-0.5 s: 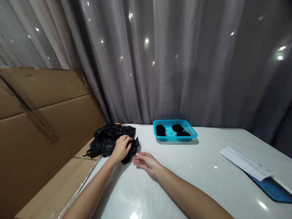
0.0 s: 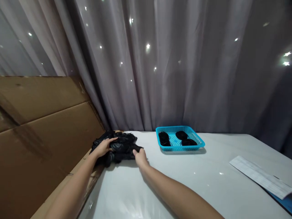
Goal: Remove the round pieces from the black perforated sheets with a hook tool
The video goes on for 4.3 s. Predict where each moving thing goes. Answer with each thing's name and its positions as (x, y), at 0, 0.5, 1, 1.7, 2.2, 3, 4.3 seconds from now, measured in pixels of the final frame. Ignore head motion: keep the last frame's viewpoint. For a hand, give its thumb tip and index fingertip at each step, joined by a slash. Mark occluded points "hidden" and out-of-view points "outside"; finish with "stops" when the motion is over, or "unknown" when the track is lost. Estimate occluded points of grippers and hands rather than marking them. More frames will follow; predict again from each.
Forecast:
black perforated rubber sheet: (156, 179) (194, 203) (196, 216) (192, 203) (194, 204) (193, 202) (203, 207)
pile of black rubber sheets: (112, 147) (113, 150) (115, 155) stops

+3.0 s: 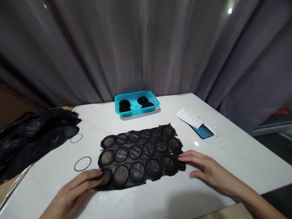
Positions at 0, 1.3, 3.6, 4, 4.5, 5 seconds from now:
black perforated rubber sheet: (141, 156) (135, 164) (137, 169) (135, 170) (129, 168) (128, 174)
white hook tool: (209, 128) hidden hidden hidden (185, 113) (158, 142)
folded white paper: (189, 118) (189, 118) (195, 125) (191, 113) (190, 110) (190, 110)
blue phone: (203, 131) hidden (200, 129) (195, 115) (199, 118) (199, 118)
right hand: (188, 170)/(180, 163) (210, 117)/(207, 122) (197, 130)/(200, 124) (190, 117)/(195, 111) (182, 115)/(178, 110) (145, 135)/(141, 136)

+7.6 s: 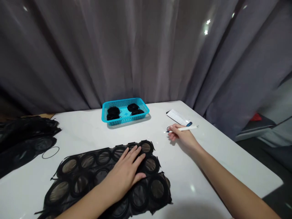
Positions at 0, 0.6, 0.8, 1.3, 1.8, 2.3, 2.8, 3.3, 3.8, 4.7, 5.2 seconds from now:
white hook tool: (185, 128) (156, 140) (156, 140) (155, 155) (171, 153) (166, 159) (167, 163) (179, 189) (177, 188) (158, 193) (159, 203)
left hand: (144, 173)/(145, 155) (145, 175)/(147, 156) (144, 175)/(147, 156) (143, 174)/(147, 156) (145, 197)/(152, 174) (144, 204)/(154, 177) (144, 203)/(153, 178) outside/(162, 201) outside/(162, 204) outside/(143, 216) outside/(143, 215)
right hand: (170, 124)/(169, 129) (147, 148)/(149, 149) (148, 149)/(149, 149) (146, 153)/(145, 155) (158, 156)/(159, 161) (154, 167)/(158, 171) (161, 155)/(159, 158) (162, 195)/(166, 203) (162, 196)/(169, 203) (143, 206)/(146, 211) (144, 214)/outside

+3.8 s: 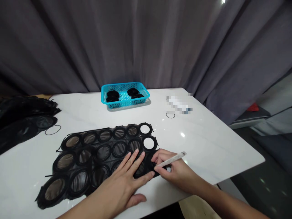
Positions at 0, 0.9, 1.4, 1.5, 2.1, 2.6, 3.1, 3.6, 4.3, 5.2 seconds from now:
white hook tool: (171, 161) (153, 164) (153, 172) (152, 206) (146, 142) (146, 142) (156, 115) (142, 126) (140, 140) (129, 130)
black rubber disc: hidden (134, 148) (134, 148) (134, 148) (134, 148) (134, 148) (144, 115) hidden hidden (139, 115)
left hand: (143, 197)/(156, 173) (125, 213)/(139, 181) (126, 209)/(139, 180) (126, 207)/(139, 180) (129, 177)/(135, 154) (127, 180)/(136, 156) (130, 173)/(134, 149) (127, 158)/(130, 139) (127, 157)/(131, 139) (118, 162)/(120, 143)
right hand: (157, 167)/(162, 171) (140, 173)/(142, 177) (140, 179)/(141, 184) (142, 179)/(138, 183) (135, 147)/(138, 150) (135, 150)/(140, 153) (144, 118)/(144, 121) (132, 133)/(136, 134) (132, 137)/(130, 139) (118, 137)/(122, 139)

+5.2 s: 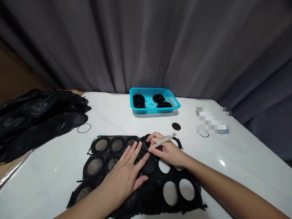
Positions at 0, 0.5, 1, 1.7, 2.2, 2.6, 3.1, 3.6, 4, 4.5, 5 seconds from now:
white hook tool: (162, 142) (161, 145) (176, 129) (187, 123) (196, 120) (194, 119) (192, 120) (202, 118) (161, 137) (158, 136) (158, 138)
black rubber disc: (146, 143) (146, 143) (162, 126) (176, 126) (177, 125) (176, 125) (177, 125) (184, 125) stops
left hand: (146, 175)/(150, 154) (146, 174)/(150, 154) (145, 173)/(150, 154) (140, 164)/(142, 147) (140, 154)/(143, 151) (139, 153)/(142, 152) (136, 157)/(143, 152) (141, 149)/(142, 152) stops
right hand: (150, 147)/(154, 151) (149, 149)/(151, 152) (168, 126)/(167, 130) (178, 123)/(178, 127) (183, 121)/(185, 124) (180, 120)/(181, 124) (180, 121)/(183, 124) (189, 120)/(192, 124) (150, 146)/(152, 146) (146, 148)/(149, 148) (146, 149)/(149, 149)

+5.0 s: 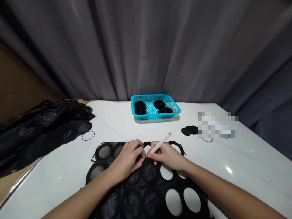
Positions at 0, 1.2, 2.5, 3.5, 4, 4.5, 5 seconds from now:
white hook tool: (160, 144) (144, 146) (166, 170) (187, 170) (177, 208) outside (176, 212)
left hand: (141, 157)/(144, 159) (120, 177)/(131, 162) (136, 208)/(151, 187) outside/(157, 212) outside outside outside
right hand: (148, 155)/(151, 156) (135, 155)/(137, 158) (153, 178)/(158, 183) (168, 166)/(166, 169) (161, 218)/outside outside (167, 188)/(162, 193)

